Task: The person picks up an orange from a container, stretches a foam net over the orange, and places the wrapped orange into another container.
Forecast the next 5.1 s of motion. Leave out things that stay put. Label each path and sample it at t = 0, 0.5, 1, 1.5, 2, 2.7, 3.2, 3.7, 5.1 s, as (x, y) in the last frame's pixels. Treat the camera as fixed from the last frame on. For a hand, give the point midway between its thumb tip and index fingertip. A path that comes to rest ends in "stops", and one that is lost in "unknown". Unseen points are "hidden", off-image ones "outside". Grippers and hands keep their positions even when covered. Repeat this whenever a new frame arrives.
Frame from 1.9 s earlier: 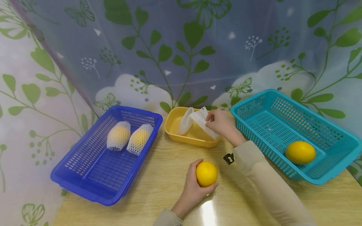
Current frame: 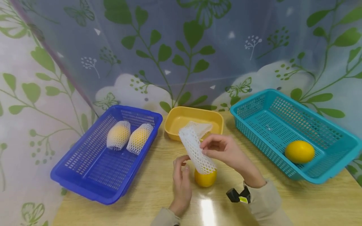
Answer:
orange: (205, 176) (205, 176) (205, 176) (205, 176) (205, 176) (205, 176) (205, 176) (205, 176) (196, 157)
white foam net: (197, 150) (195, 154) (207, 157) (199, 166) (204, 167) (207, 172) (206, 168) (205, 166) (202, 165)
left hand: (189, 158) (192, 146) (198, 149) (197, 152) (201, 153) (194, 162) (192, 154) stops

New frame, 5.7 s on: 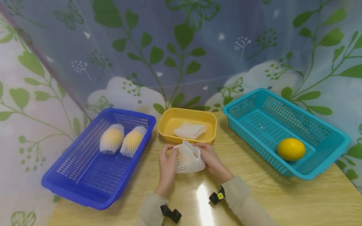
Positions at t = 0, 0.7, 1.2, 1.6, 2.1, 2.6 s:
orange: (187, 159) (187, 161) (189, 163) (189, 165) stops
white foam net: (189, 158) (189, 159) (191, 160) (190, 162) (192, 163) (191, 166)
left hand: (178, 147) (179, 147) (180, 149) (177, 150) (181, 150) (185, 150)

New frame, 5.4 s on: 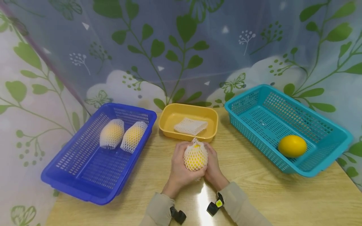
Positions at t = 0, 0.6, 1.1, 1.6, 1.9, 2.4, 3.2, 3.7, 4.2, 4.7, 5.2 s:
orange: (195, 158) (199, 161) (195, 158) (193, 153) (194, 153) (187, 148) (187, 150) (185, 151) (187, 149) (191, 150) (189, 151)
white foam net: (195, 156) (199, 159) (195, 157) (193, 152) (194, 152) (188, 148) (187, 151) (185, 151) (187, 150) (191, 152) (190, 154)
left hand: (199, 153) (203, 157) (199, 155) (196, 150) (196, 150) (189, 145) (185, 143) (182, 138) (186, 141) (189, 142) (190, 145)

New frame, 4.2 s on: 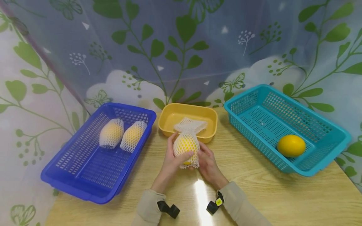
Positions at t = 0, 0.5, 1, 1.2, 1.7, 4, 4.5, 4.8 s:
left hand: (185, 140) (188, 142) (190, 144) (188, 143) (190, 143) (176, 139) (186, 140) (183, 139)
right hand: (194, 144) (197, 142) (194, 144) (194, 146) (194, 147) (195, 147) (198, 141) (202, 138)

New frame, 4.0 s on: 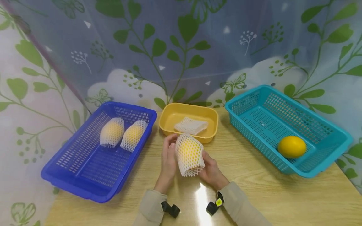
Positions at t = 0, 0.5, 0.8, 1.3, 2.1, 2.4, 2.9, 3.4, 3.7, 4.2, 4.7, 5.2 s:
orange: (189, 153) (193, 147) (192, 144) (190, 144) (195, 144) (195, 144) (190, 147) (182, 148) (173, 146) (134, 152) (95, 152) (90, 156)
white foam net: (189, 155) (193, 149) (192, 145) (190, 145) (196, 145) (197, 145) (192, 148) (183, 148) (175, 147) (137, 152) (97, 152) (92, 156)
left hand: (177, 138) (186, 140) (184, 139) (181, 137) (188, 139) (189, 140) (190, 142) (184, 146) (176, 144) (139, 146) (103, 148) (101, 153)
right hand: (196, 147) (198, 141) (203, 138) (200, 140) (202, 137) (203, 137) (198, 141) (193, 143) (191, 139) (162, 152) (142, 156) (135, 158)

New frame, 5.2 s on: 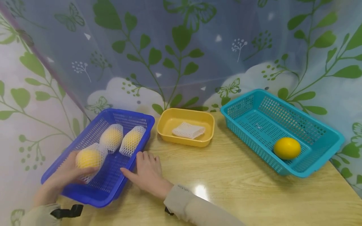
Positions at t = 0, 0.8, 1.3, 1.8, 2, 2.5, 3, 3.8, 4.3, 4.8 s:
orange: (89, 161) (97, 165) (97, 166) (94, 168) stops
white foam net: (91, 161) (99, 165) (99, 166) (93, 168) stops
left hand: (100, 159) (102, 161) (103, 161) (124, 158) (139, 154) (171, 144) (205, 136) (244, 139) (256, 146) (259, 150)
right hand: (133, 163) (133, 163) (133, 164) (142, 159) (153, 157) (196, 151) (252, 133) (276, 139) (274, 144) (271, 146)

